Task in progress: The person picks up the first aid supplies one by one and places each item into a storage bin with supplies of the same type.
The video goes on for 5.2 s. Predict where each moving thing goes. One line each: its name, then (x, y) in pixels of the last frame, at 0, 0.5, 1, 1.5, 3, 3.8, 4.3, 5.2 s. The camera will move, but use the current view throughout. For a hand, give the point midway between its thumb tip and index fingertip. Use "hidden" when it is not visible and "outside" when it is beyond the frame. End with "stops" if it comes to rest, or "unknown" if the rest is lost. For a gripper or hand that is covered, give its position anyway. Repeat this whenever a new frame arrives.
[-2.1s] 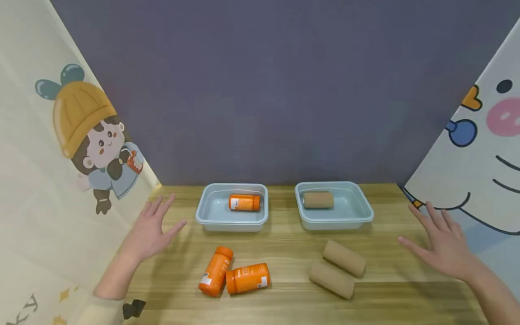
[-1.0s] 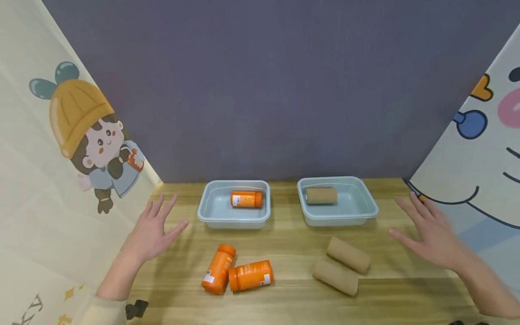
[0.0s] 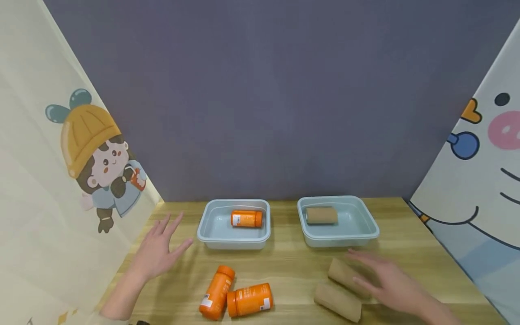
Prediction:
brown cardboard-colored bandage roll: (348, 277) (347, 275) (349, 267) (350, 262) (341, 212) (332, 227) stops
left hand: (187, 229) (186, 229) (219, 224) (301, 220) (314, 229) stops
right hand: (352, 269) (346, 274) (350, 268) (351, 262) (344, 212) (340, 212) (338, 249) (330, 298)

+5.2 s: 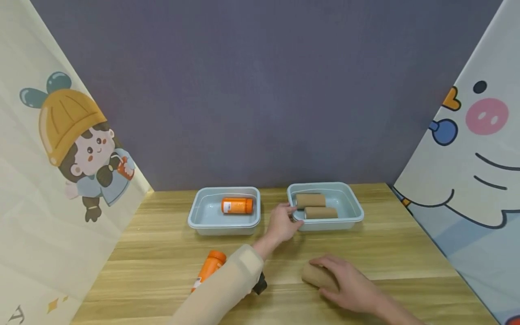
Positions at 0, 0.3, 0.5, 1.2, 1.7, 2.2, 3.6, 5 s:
brown cardboard-colored bandage roll: (322, 278) (322, 273) (330, 248) (335, 189) (338, 191) (337, 200) hidden (338, 206)
left hand: (303, 216) (302, 215) (303, 216) (303, 216) (303, 216) (303, 215) (242, 199) (199, 214)
right hand: (317, 279) (319, 272) (327, 247) (334, 187) (337, 189) (340, 190) (316, 193) (259, 242)

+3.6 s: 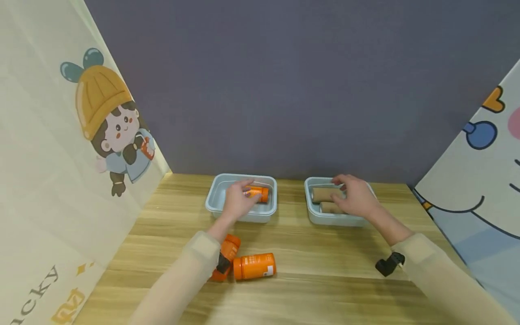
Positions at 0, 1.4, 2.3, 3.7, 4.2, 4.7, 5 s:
orange medicine bottle: (254, 266) (254, 266) (255, 267) (247, 190) (243, 194) (246, 205) (246, 203)
left hand: (260, 188) (217, 200) stops
right hand: (335, 189) (276, 232) (259, 268) (252, 191) stops

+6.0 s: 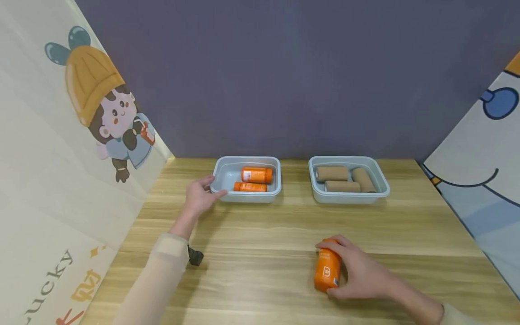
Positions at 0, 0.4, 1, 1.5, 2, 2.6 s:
orange medicine bottle: (328, 266) (318, 234) (282, 180) (249, 158) (232, 166) (225, 171)
right hand: (324, 270) (318, 236) (282, 180) (248, 159) (231, 166) (226, 171)

